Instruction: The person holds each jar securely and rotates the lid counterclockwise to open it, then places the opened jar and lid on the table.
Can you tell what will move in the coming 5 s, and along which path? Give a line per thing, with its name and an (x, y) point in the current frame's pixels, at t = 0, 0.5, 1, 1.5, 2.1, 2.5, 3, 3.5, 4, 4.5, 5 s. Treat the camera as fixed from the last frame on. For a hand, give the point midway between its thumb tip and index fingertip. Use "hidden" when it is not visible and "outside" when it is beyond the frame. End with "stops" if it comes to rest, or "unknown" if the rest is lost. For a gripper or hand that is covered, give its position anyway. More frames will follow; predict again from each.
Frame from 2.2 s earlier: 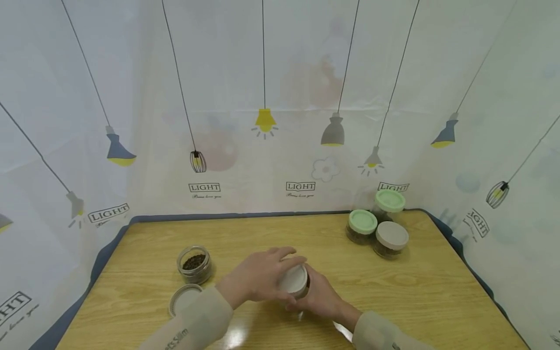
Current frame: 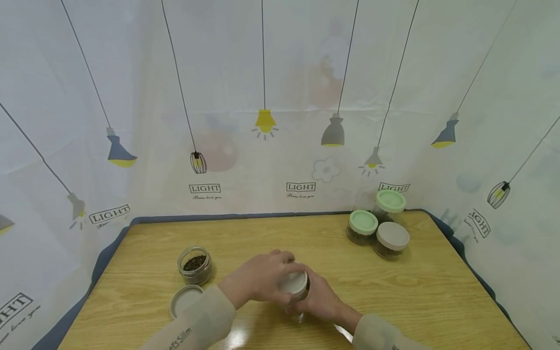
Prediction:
clear jar of white granules: (296, 299) (297, 300) (296, 301) (296, 300) (297, 297) (294, 295) (295, 292) (288, 285) (277, 277) (266, 270) (251, 265)
gray screw lid: (293, 282) (293, 283) (293, 283) (293, 281) (294, 279) (292, 273) (285, 274) (261, 282) (242, 287) (230, 293) (225, 302)
left hand: (301, 278) (302, 280) (298, 282) (300, 280) (301, 277) (299, 273) (294, 270) (272, 277) (253, 281) (240, 287) (234, 295)
right hand: (287, 278) (287, 280) (287, 278) (288, 278) (287, 280) (286, 282) (288, 280) (284, 275) (275, 267) (265, 261) (251, 259)

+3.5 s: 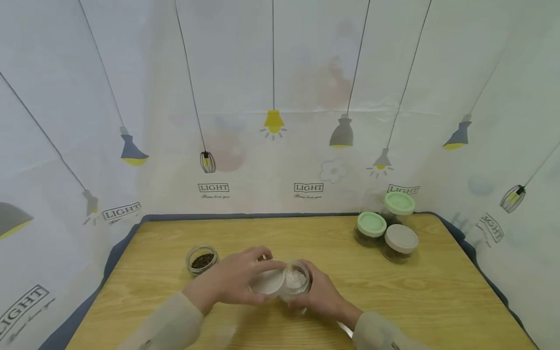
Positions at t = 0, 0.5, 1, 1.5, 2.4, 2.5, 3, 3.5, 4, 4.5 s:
clear jar of white granules: (295, 285) (284, 277) (272, 269) (258, 265) (240, 264) (240, 264) (240, 263) (242, 263) (240, 261) (234, 263)
gray screw lid: (268, 281) (249, 285) (237, 292) (232, 300) (221, 304) (222, 306) (228, 308) stops
left hand: (279, 276) (260, 280) (247, 286) (241, 293) (227, 298) (228, 299) (231, 305) (232, 298) stops
right hand: (290, 276) (282, 267) (271, 260) (258, 258) (241, 257) (241, 256) (241, 256) (243, 255) (241, 254) (237, 256)

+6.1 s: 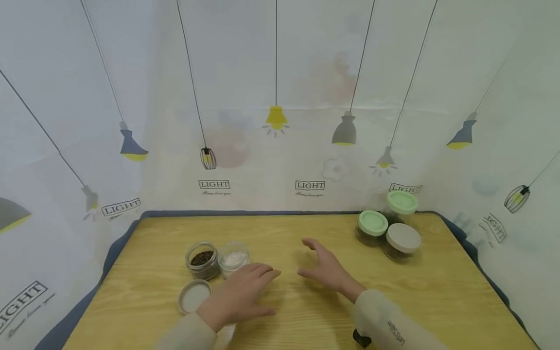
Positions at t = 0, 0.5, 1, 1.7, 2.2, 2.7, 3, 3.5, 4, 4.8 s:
small clear jar with dark contents: (370, 237) (370, 237) (370, 237) (370, 237) (370, 237) (366, 229) (365, 229) (361, 230) (344, 235) (325, 259)
small green screw lid: (373, 223) (373, 223) (373, 223) (373, 223) (373, 223) (368, 217) (367, 216) (362, 217) (345, 221) (325, 244)
left hand: (279, 285) (312, 278) (321, 277) (319, 276) (317, 277) (314, 277) (312, 275) (312, 273) (316, 268) (316, 247)
right hand: (300, 249) (333, 249) (358, 243) (366, 234) (366, 228) (365, 222) (364, 221) (359, 222) (342, 223) (322, 244)

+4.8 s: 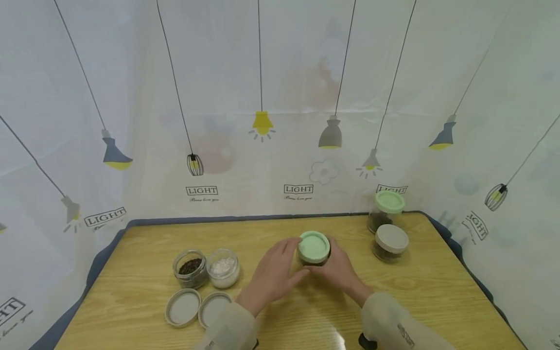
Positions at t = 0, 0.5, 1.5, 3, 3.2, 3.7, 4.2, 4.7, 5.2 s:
small clear jar with dark contents: (313, 262) (308, 284) (307, 289) stops
small green screw lid: (313, 247) (304, 268) (301, 275) (302, 273) stops
left hand: (305, 250) (311, 263) (309, 272) (306, 267) (307, 267) stops
right hand: (311, 247) (303, 266) (297, 270) stops

